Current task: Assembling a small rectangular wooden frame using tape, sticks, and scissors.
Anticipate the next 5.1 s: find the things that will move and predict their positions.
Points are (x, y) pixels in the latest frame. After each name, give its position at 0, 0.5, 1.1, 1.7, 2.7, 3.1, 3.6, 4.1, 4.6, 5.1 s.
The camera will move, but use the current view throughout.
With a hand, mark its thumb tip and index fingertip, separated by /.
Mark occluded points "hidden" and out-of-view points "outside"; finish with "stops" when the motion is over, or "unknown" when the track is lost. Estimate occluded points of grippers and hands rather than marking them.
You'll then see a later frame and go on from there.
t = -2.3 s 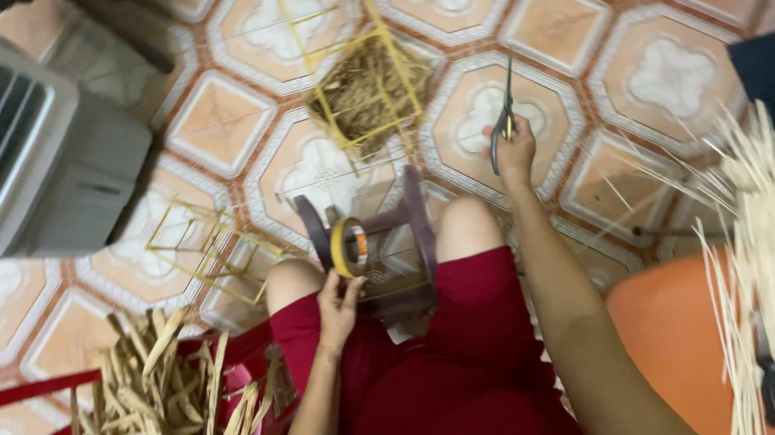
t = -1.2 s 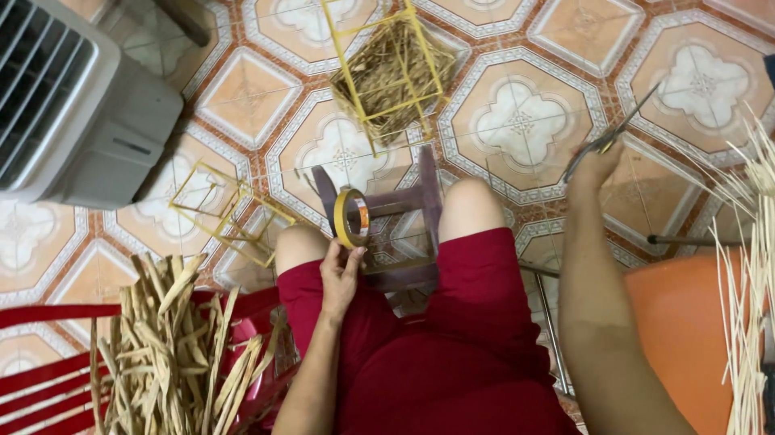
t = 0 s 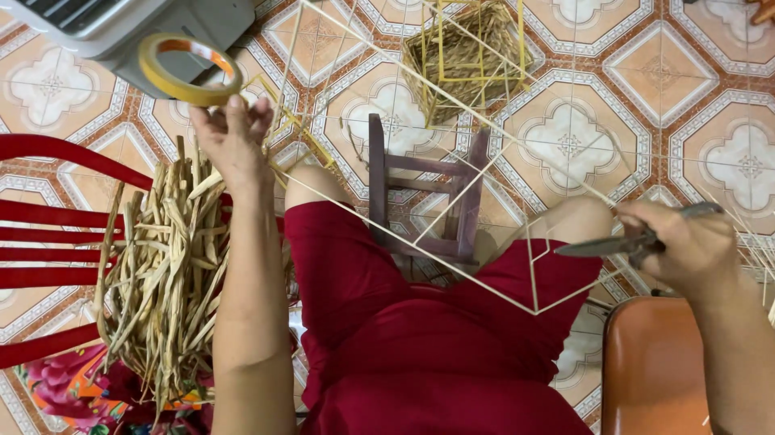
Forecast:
yellow tape roll: (190, 68) (252, 134) (274, 156) (275, 176) (271, 181) (267, 176) (261, 175) (267, 192) (266, 187) (407, 266)
metal scissors: (636, 242) (581, 227) (536, 264) (484, 91) (390, 28) (590, 26) (619, 193) (616, 173) (643, 177) (455, 241)
white rectangular wire frame: (448, 151) (444, 167) (445, 165) (432, 160) (418, 146) (429, 148) (437, 152) (453, 161) stops
left hand: (234, 94)/(216, 83) (277, 158)/(267, 149) (295, 171)/(287, 163) (300, 194)/(291, 186) (299, 199)/(292, 192) (295, 194)/(287, 186) (291, 193)/(280, 185) (296, 211)/(286, 204) (290, 212)/(277, 201) (363, 276)/(366, 254)
right hand: (628, 220)/(634, 208) (579, 220)/(575, 198) (530, 253)/(525, 243) (468, 110)/(478, 102) (386, 45)/(392, 34) (581, 42)/(582, 33) (594, 190)/(606, 179) (586, 189)/(593, 172) (613, 186)/(622, 173) (438, 265)/(421, 240)

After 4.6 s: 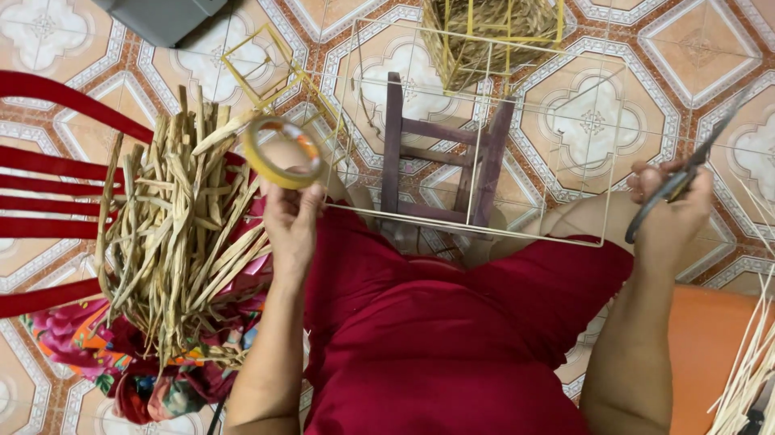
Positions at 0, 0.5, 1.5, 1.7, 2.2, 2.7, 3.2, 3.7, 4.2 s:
yellow tape roll: (282, 152) (427, 247) (375, 223) (376, 224) (644, 254) (643, 249) hidden hidden hidden
metal scissors: (687, 172) (480, 225) (414, 225) (410, 220) (669, 237) (636, 225) (627, 223) (612, 219) (609, 223)
white rectangular wire frame: (482, 139) (482, 139) (482, 142) (480, 142) (478, 142) (479, 134) (479, 134) (470, 137) (465, 134)
left hand: (307, 181)/(294, 169) (380, 254)/(385, 232) (328, 210)/(321, 195) (326, 206)/(321, 193) (325, 197)/(319, 189) (327, 194)/(319, 182) (361, 204)/(358, 200) (448, 224)/(451, 216) (519, 236)/(542, 224)
right hand: (652, 178)/(663, 166) (460, 249)/(444, 221) (392, 233)/(385, 215) (392, 234)/(384, 216) (631, 257)/(637, 228) (624, 243)/(655, 233) (628, 244)/(650, 238) (620, 237)/(635, 215) (617, 248)/(633, 231)

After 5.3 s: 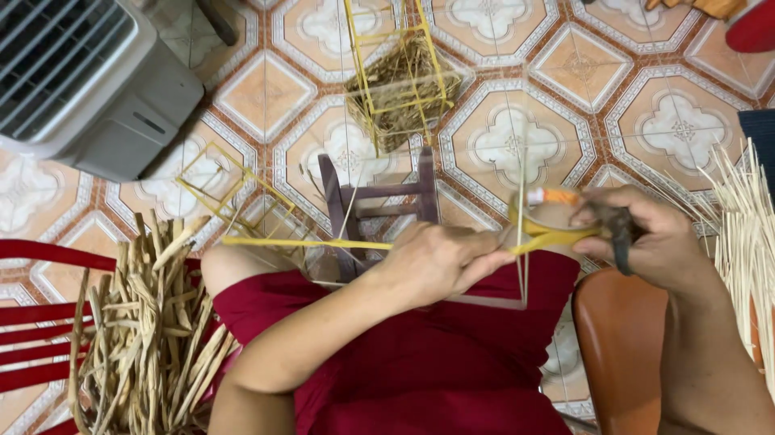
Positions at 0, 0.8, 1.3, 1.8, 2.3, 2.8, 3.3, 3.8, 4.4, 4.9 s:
yellow tape roll: (553, 220) (365, 288) (367, 301) (502, 247) (541, 185) (487, 195) (476, 198) (490, 234) (489, 244) (443, 280)
metal scissors: (620, 230) (399, 270) (407, 278) (579, 219) (583, 161) (539, 172) (531, 179) (636, 250) (661, 332) (661, 339)
white rectangular wire frame: (381, 230) (370, 225) (357, 235) (351, 224) (365, 218) (361, 221) (366, 215) (352, 222) (348, 236) (317, 264)
left hand: (510, 264)/(489, 262) (326, 308)/(320, 294) (305, 331)/(301, 315) (301, 322)/(297, 316) (292, 318)/(289, 321) (352, 307)/(357, 280) (467, 226)/(474, 209) (486, 212)/(481, 221) (479, 223)/(468, 239) (432, 263)/(427, 265)
right hand: (581, 250)/(582, 212) (394, 311)/(392, 273) (395, 319)/(388, 283) (553, 264)/(540, 234) (551, 192)/(567, 168) (509, 194)/(516, 175) (498, 200)/(504, 181) (605, 264)/(627, 250) (656, 360)/(683, 330) (659, 356)/(682, 370)

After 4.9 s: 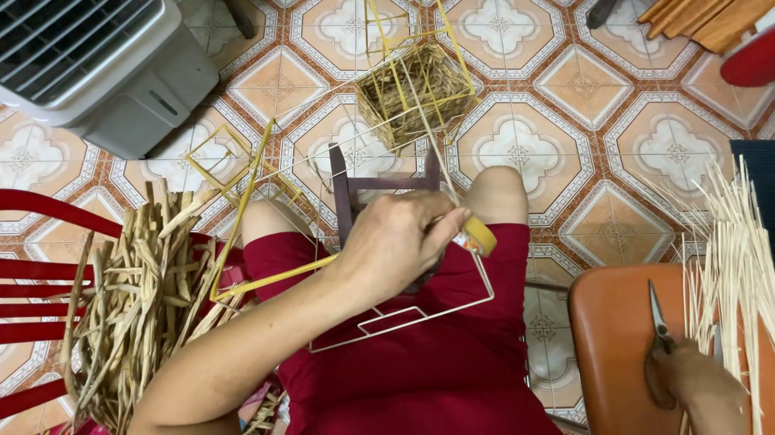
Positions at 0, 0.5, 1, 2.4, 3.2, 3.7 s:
yellow tape roll: (472, 233) (431, 260) (417, 251) (305, 191) (628, 167) (597, 161)
white rectangular wire frame: (351, 211) (343, 240) (322, 249) (405, 205) (404, 192) (405, 196)
left hand: (463, 214)/(456, 220) (433, 264)/(420, 268) (354, 284)/(348, 279) (254, 180)/(261, 169) (244, 178)/(248, 175) (241, 174)/(249, 175)
right hand: (659, 347)/(680, 363) (483, 271)/(472, 213) (442, 269)/(445, 248) (320, 208)/(333, 192) (606, 168)/(613, 162) (580, 158)/(587, 155)

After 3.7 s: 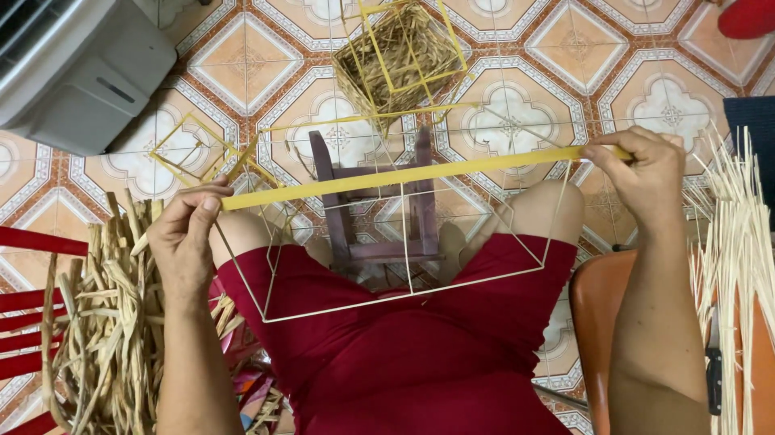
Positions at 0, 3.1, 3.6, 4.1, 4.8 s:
yellow tape roll: (602, 153) (548, 170) (544, 175) (551, 165) (580, 158)
white rectangular wire frame: (400, 205) (394, 191) (393, 205) (388, 198) (378, 206)
right hand: (584, 150)/(591, 147) (572, 152)/(568, 147) (562, 157)/(560, 152) (567, 154)/(563, 147) (575, 160)/(576, 148)

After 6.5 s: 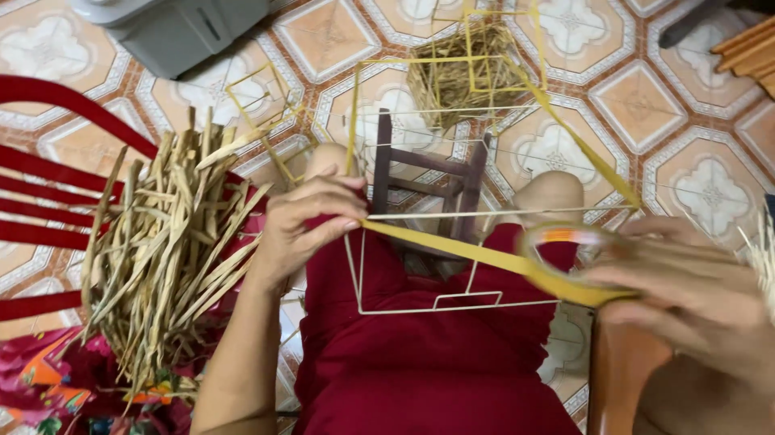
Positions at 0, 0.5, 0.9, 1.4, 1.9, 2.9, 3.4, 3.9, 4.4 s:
yellow tape roll: (579, 263) (667, 217) (651, 203) (607, 204) (615, 237) (460, 161) (536, 176) (747, 233) (639, 218)
white rectangular wire frame: (472, 187) (475, 188) (482, 187) (471, 193) (458, 193) (496, 161) (499, 158) (512, 168) (515, 170)
left hand: (358, 228)/(360, 220) (352, 213)/(351, 213) (361, 209)/(365, 203) (462, 214)/(441, 222) (615, 225)/(598, 208) (404, 165)/(405, 174) (440, 165)/(436, 161) (437, 193)/(435, 183) (432, 190)/(441, 164)
right hand: (607, 312)/(594, 268) (645, 228)/(675, 216) (626, 210)/(645, 189) (622, 213)/(620, 202) (605, 224)/(626, 205) (443, 198)/(457, 169) (500, 207)/(511, 157) (720, 242)/(720, 217) (640, 225)/(646, 199)

